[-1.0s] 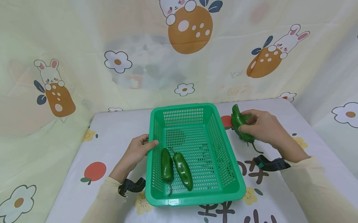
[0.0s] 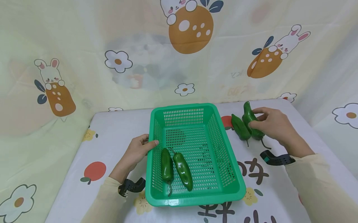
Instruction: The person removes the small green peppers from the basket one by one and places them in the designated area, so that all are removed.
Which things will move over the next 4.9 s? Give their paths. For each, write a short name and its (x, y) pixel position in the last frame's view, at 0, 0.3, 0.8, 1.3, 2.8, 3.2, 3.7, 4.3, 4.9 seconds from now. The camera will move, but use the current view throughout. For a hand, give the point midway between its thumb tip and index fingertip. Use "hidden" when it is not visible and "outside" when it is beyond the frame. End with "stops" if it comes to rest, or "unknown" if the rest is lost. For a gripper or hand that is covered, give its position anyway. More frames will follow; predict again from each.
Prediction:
small green pepper: (252, 120) (255, 119) (259, 117) (262, 117) (263, 121) (263, 122) stops
right hand: (254, 118) (257, 117) (260, 116) (263, 115) (266, 120) stops

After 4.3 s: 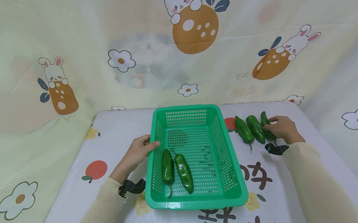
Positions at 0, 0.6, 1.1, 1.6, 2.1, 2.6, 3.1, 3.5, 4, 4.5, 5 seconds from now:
small green pepper: (185, 173) (185, 173) (185, 173) (185, 173) (185, 173) (185, 173) (184, 172) (186, 172) (188, 164) (198, 154) (210, 149)
right hand: (270, 124) (270, 125) (270, 119) (251, 108) (202, 125) (187, 150) (185, 157) (186, 161) (188, 151) (197, 140) (209, 134)

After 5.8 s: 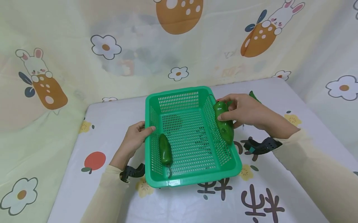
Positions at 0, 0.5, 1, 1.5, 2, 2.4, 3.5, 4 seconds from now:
small green pepper: (224, 123) (240, 124) (245, 133) (247, 140) (247, 143) (248, 144) (250, 145) (249, 147)
right hand: (222, 110) (239, 113) (245, 123) (247, 129) (247, 133) (246, 134) (247, 134) (246, 126)

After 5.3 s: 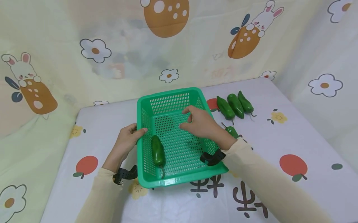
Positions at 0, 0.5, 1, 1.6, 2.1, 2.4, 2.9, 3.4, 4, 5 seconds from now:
small green pepper: (158, 151) (158, 151) (158, 151) (158, 151) (159, 151) (162, 150) (163, 145) (168, 138) (174, 131) (188, 123)
right hand: (187, 119) (169, 132) (163, 139) (162, 146) (164, 146) (165, 146) (166, 139) (170, 133) (177, 127) (190, 117)

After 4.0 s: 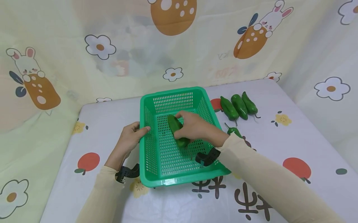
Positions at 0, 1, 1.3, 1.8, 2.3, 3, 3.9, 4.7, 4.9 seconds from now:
small green pepper: (177, 131) (191, 123) (195, 121) (200, 119) (209, 116) (223, 115) (238, 118) (244, 123) (245, 126)
right hand: (181, 126) (194, 118) (198, 116) (204, 114) (212, 110) (226, 110) (240, 114) (247, 121) (248, 123)

